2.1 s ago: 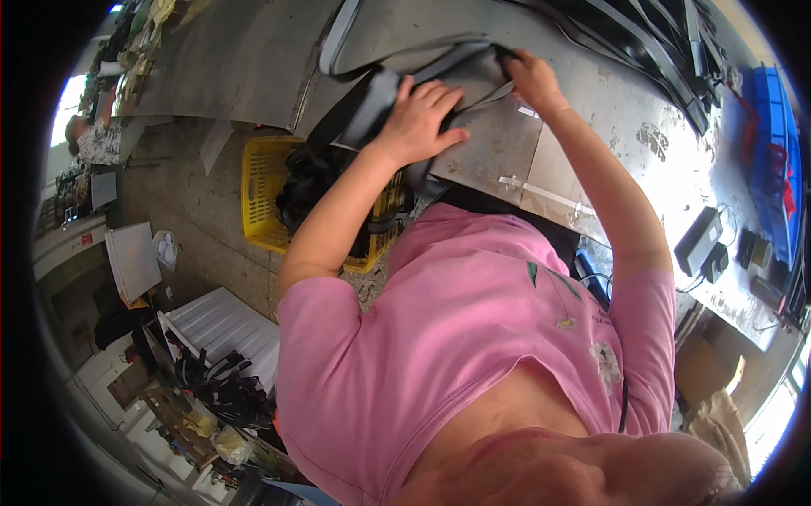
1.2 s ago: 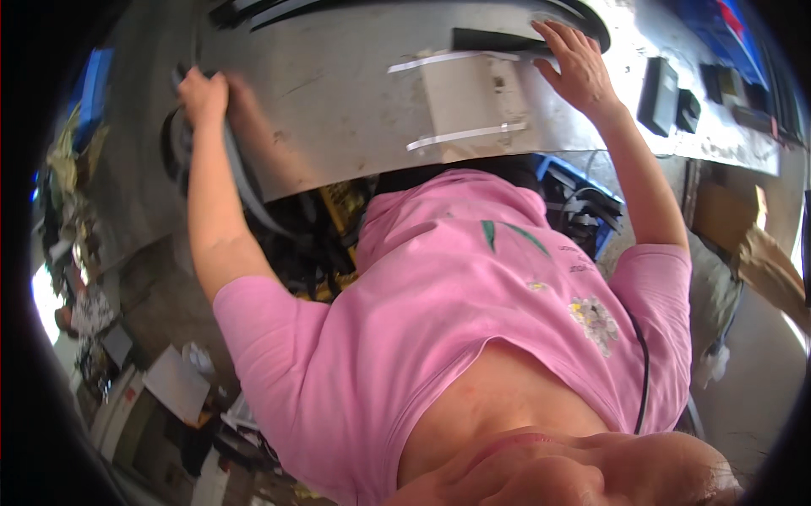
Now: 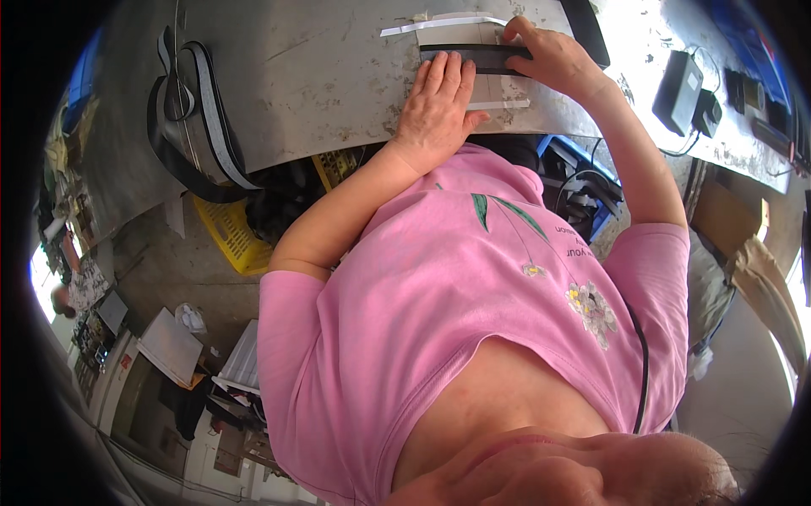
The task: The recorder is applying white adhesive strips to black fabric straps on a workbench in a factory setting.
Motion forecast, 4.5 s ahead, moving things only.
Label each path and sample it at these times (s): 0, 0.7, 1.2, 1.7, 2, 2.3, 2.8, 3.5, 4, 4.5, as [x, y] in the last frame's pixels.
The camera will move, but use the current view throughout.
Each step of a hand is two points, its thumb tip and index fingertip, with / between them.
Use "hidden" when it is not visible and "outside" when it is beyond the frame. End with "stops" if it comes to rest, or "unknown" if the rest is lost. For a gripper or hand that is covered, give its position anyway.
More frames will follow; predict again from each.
black strap with grey stripe: [583, 32] [594, 36] [605, 36] [606, 38] [604, 20] outside outside outside [587, 0] [611, 38]
left hand: [484, 116]/[472, 66] [492, 112]/[481, 64] [492, 111]/[481, 63] [490, 109]/[481, 62] [464, 75]/[450, 54] [487, 62]/[464, 49] [508, 65]/[495, 66] [513, 89]/[496, 50] [514, 97]/[498, 73] [503, 96]/[494, 47]
right hand: [512, 58]/[510, 33] [511, 54]/[513, 36] [492, 41]/[497, 39] [491, 42]/[496, 41] [493, 38]/[501, 41] [493, 36]/[500, 36] [506, 29]/[509, 26] [553, 30]/[540, 24] [552, 48]/[547, 24] [537, 54]/[552, 28]

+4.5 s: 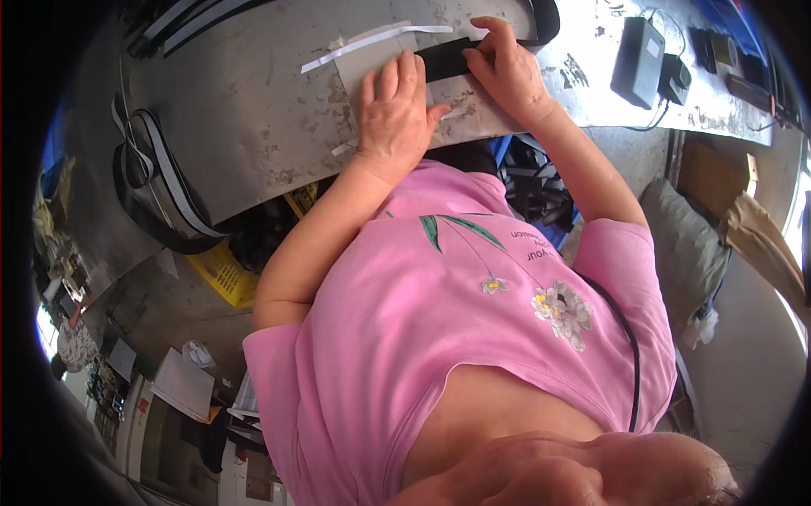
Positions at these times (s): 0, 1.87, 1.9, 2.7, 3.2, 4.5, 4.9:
black strap with grey stripe: [545, 19] outside outside [505, 20] [511, 12] [529, 47] [529, 47]
left hand: [441, 107]/[421, 59] [240, 21]/[227, 10] [248, 21]/[233, 10] [424, 119]/[411, 72] [430, 129]/[408, 78] unknown
right hand: [469, 54]/[479, 23] [545, 4]/outside outside [479, 61]/[489, 46] [480, 56]/[495, 41] [425, 50]/[430, 48] [423, 50]/[428, 48]

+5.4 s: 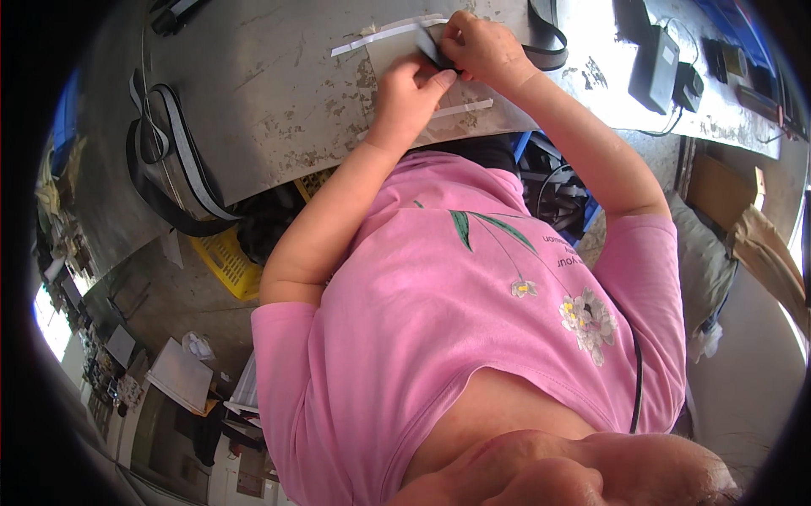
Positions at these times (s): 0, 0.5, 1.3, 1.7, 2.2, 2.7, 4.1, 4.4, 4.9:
black strap with grey stripe: [185, 152] [185, 152] [185, 152] [185, 152] [185, 152] [185, 152] [209, 142] [307, 11] [487, 11]
black strap with grey stripe: [554, 48] [552, 33] [559, 35] [560, 35] [566, 12] outside outside stops
left hand: [455, 81]/[443, 72] [462, 95]/[441, 52] [470, 111]/[447, 56] [471, 110]/[454, 54] [462, 82]/[456, 52] [417, 55]/[419, 47] [280, 4]/[283, 14] outside/[333, 12] [254, 7]/[272, 18]
right hand: [449, 40]/[453, 41] [494, 53]/[502, 29] [490, 59]/[509, 23] [487, 63]/[501, 35] [524, 68]/[532, 31] [652, 19]/[648, 13] [334, 13]/outside [374, 2]/outside [525, 39]/[518, 52]

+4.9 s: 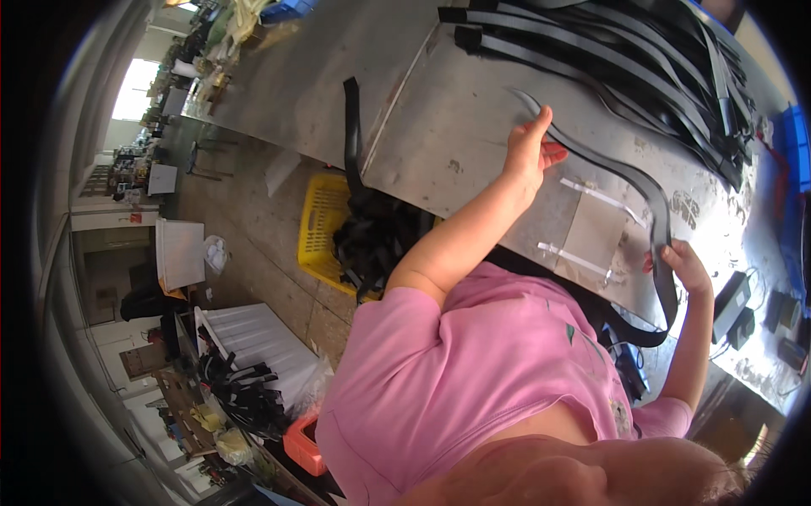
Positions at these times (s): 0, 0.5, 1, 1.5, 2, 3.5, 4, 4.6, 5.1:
black strap with grey stripe: [659, 221] [674, 214] [670, 180] [682, 219] [678, 217] [642, 245] [631, 240] [667, 265] [669, 263]
left hand: [547, 108]/[544, 122] [613, 199]/[634, 168] [634, 208]/[622, 169] [606, 269]/[605, 289] [575, 251]/[579, 237] [581, 261]/[588, 227] [586, 264]/[591, 228] [576, 266]/[585, 233] [578, 264]/[589, 231]
right hand: [662, 247]/[652, 254] [676, 243]/[673, 237] [722, 146]/[716, 129] [739, 172]/[737, 166] [713, 221]/[718, 222] [658, 250]/[668, 251] [628, 249]/[625, 237] [619, 240]/[625, 235] [620, 239]/[626, 233]

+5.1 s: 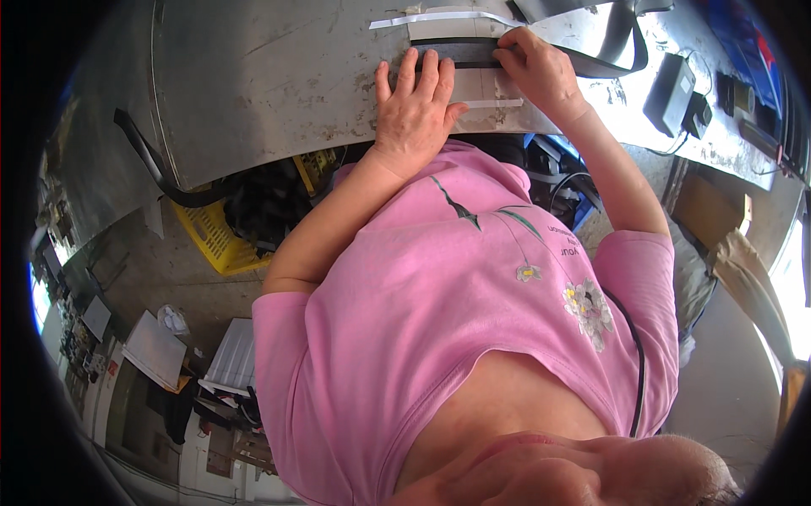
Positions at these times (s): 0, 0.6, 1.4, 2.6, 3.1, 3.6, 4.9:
black strap with grey stripe: [585, 65] [592, 65] [605, 72] [620, 59] [614, 60] [616, 62] [616, 67]
left hand: [460, 105]/[452, 63] [458, 104]/[454, 62] [462, 72]/[443, 44] [511, 84]/[489, 47] [508, 87]/[486, 69] [508, 89]/[487, 46] [507, 92]/[489, 45]
right hand: [501, 53]/[507, 43] [491, 39]/[503, 38] [498, 36]/[516, 52] [553, 35]/[544, 26] [544, 41]/[539, 26] stops

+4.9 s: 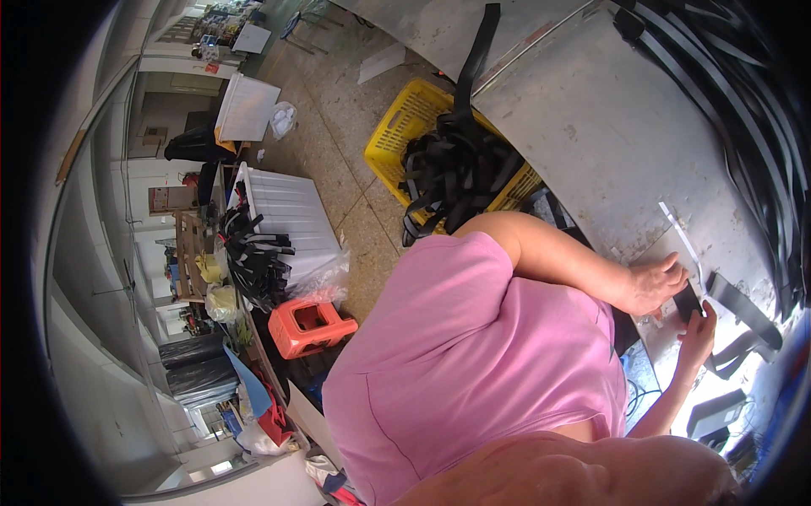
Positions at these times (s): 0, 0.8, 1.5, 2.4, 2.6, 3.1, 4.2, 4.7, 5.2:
right hand: [697, 313]/[704, 301] [698, 307]/[696, 319] [694, 305]/[693, 316] [698, 306]/[697, 318] [697, 307]/[696, 316] stops

